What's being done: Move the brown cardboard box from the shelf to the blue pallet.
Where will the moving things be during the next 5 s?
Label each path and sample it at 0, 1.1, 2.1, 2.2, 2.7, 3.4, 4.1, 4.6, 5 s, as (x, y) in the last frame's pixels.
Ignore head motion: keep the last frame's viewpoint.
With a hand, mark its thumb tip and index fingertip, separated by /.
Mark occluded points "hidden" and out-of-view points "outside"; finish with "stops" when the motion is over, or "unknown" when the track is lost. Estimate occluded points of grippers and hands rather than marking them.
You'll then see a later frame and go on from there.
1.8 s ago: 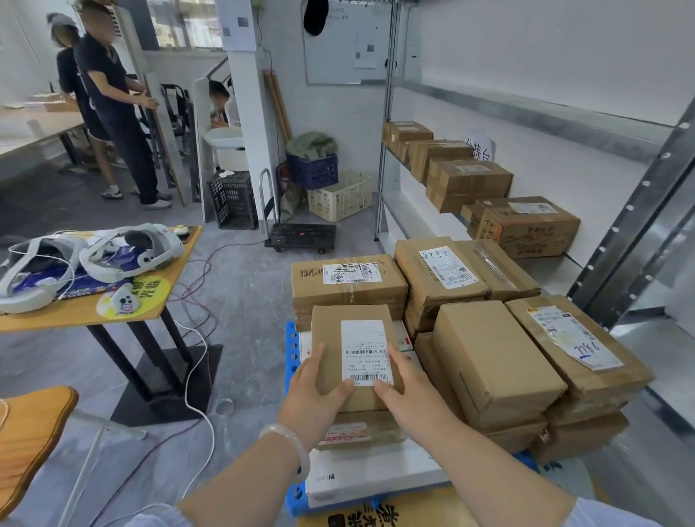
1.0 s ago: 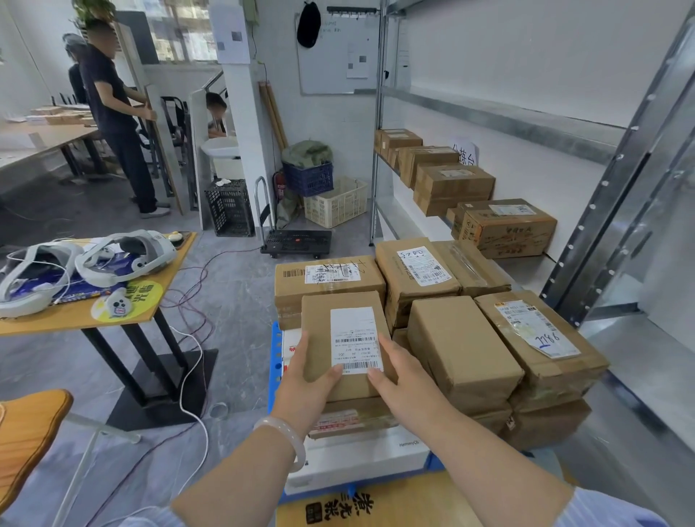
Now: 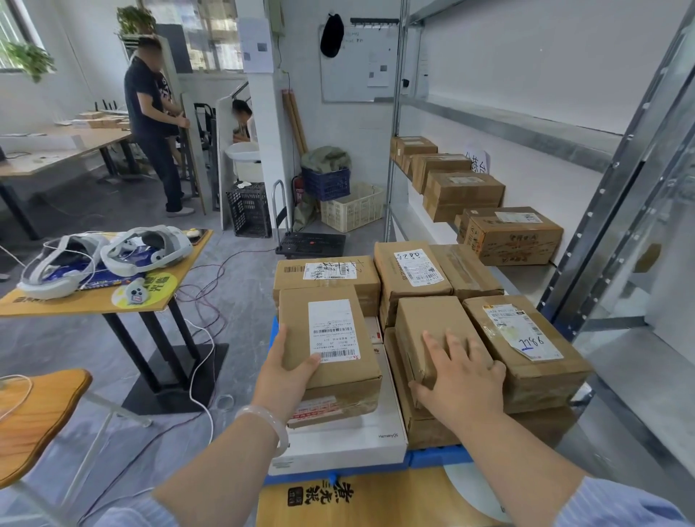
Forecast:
cardboard box with white label and red sticker: (328, 349) (308, 277) (449, 345) (447, 349) (446, 344) stops
small plain cardboard box: (440, 346) (338, 382) (343, 362) (343, 362) (343, 362) (342, 363) (329, 354) (346, 329) (349, 317)
left hand: (315, 353)/(283, 323) (295, 283)/(258, 259) (446, 344)/(410, 311) (440, 348)/(406, 316) (439, 343)/(405, 315) (392, 352)/(373, 317) (336, 384)/(323, 344) (341, 362)/(343, 326) (351, 363)/(349, 321)
right hand: (408, 377)/(427, 325) (370, 367)/(379, 348) (503, 356)/(497, 336) (499, 362)/(489, 342) (513, 354)/(507, 333) (420, 357)/(414, 317) (335, 370)/(343, 340) (344, 348)/(356, 327) (342, 361)/(355, 330)

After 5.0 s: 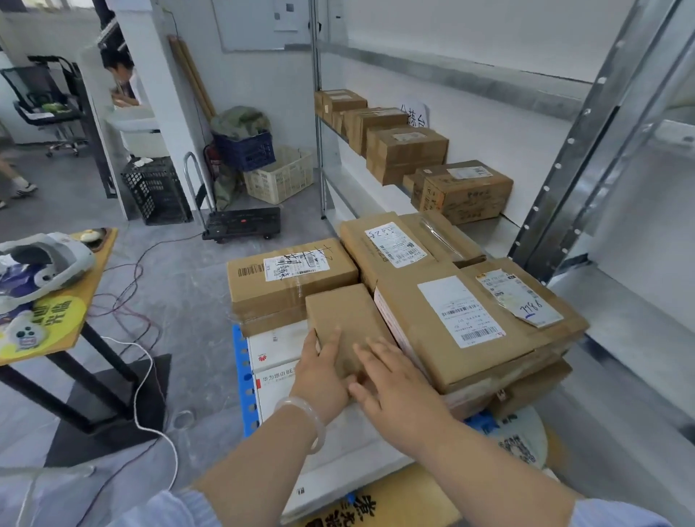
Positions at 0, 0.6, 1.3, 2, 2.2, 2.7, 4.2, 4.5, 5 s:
left hand: (352, 374)/(338, 324) outside/(475, 438) unknown
right hand: (353, 383)/(356, 339) outside/(515, 480) unknown

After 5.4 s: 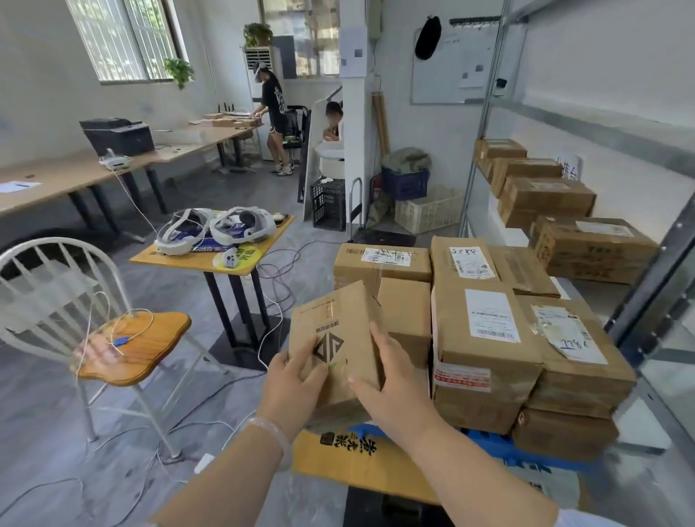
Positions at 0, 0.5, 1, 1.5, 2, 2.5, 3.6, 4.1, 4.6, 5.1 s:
cardboard box with diamond logo and 7786 label: (335, 353) (335, 302) (348, 306) (354, 306) (348, 304) (325, 305) (349, 310) stops
left hand: (320, 357)/(313, 331) (336, 297)/(326, 293) (325, 288)/(337, 300) (340, 292)/(342, 286) (329, 292)/(331, 285) (296, 284)/(299, 297) (337, 308)/(314, 288) (356, 318)/(356, 295) (377, 315)/(383, 285) (395, 372)/(410, 326)
right hand: (346, 372)/(372, 315) (327, 330)/(341, 289) (380, 314)/(390, 297) (376, 318)/(393, 298) (372, 317)/(392, 298) (367, 322)/(392, 299) (373, 316)/(389, 294) (372, 316)/(386, 293) (366, 327)/(386, 300) (374, 395)/(411, 355)

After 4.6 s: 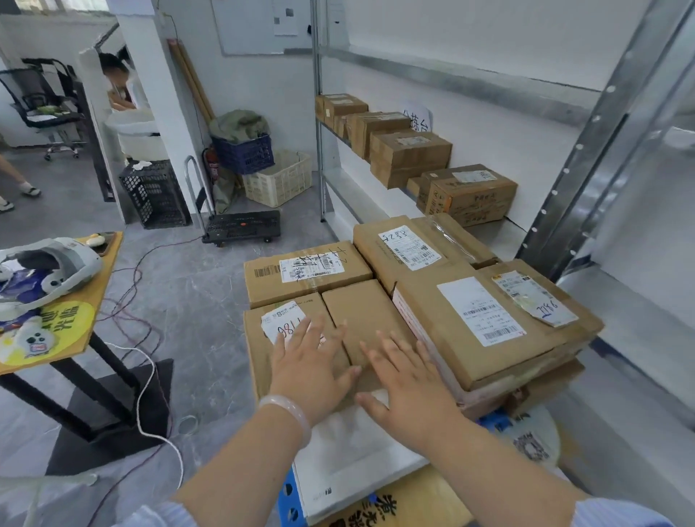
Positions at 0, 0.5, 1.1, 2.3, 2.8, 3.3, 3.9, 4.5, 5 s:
left hand: (357, 362)/(343, 317) (445, 446)/(430, 373) unknown
right hand: (362, 392)/(364, 339) (455, 508)/(466, 421) unknown

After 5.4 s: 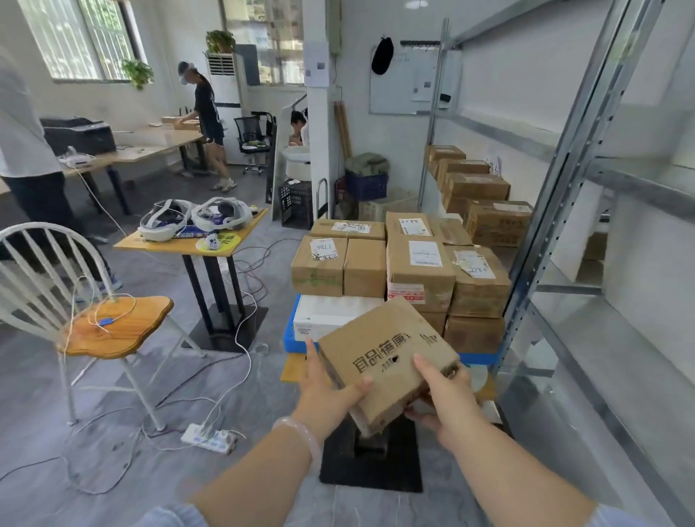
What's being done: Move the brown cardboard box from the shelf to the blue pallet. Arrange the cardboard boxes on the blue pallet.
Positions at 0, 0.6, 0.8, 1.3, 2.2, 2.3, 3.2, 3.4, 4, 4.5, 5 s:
cardboard box with black Chinese lettering: (388, 362) (341, 327) (347, 321) (352, 320) (352, 317) (342, 328) stops
left hand: (371, 375)/(319, 330) (321, 312)/(304, 293) (324, 304)/(313, 282) (322, 297)/(306, 274) (340, 274)/(324, 245) (351, 269)/(339, 238) (435, 280)/(430, 262) (438, 278)/(431, 262) (430, 255)/(420, 239) (404, 226)/(396, 218) (406, 233)/(398, 230)
right hand: (406, 358)/(432, 356) (360, 318)/(374, 309) (353, 311)/(370, 300) (348, 307)/(362, 284) (353, 278)/(362, 252) (367, 271)/(377, 245) (490, 283)/(504, 270) (488, 285)/(501, 270) (485, 252)/(492, 238) (456, 233)/(462, 224) (450, 237)/(457, 234)

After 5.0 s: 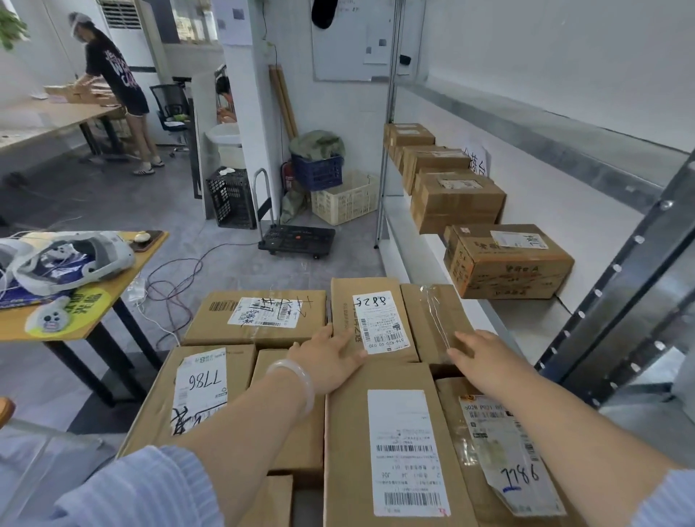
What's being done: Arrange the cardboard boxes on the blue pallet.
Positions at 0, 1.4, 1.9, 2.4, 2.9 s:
left hand: (364, 350)/(349, 326) (246, 369)/(246, 331) (240, 413)/(243, 360) (223, 462)/(235, 396) outside/(233, 439)
right hand: (446, 346)/(454, 326) (258, 370)/(271, 330) (250, 417)/(265, 359) (239, 475)/(253, 391) (238, 526)/(247, 412)

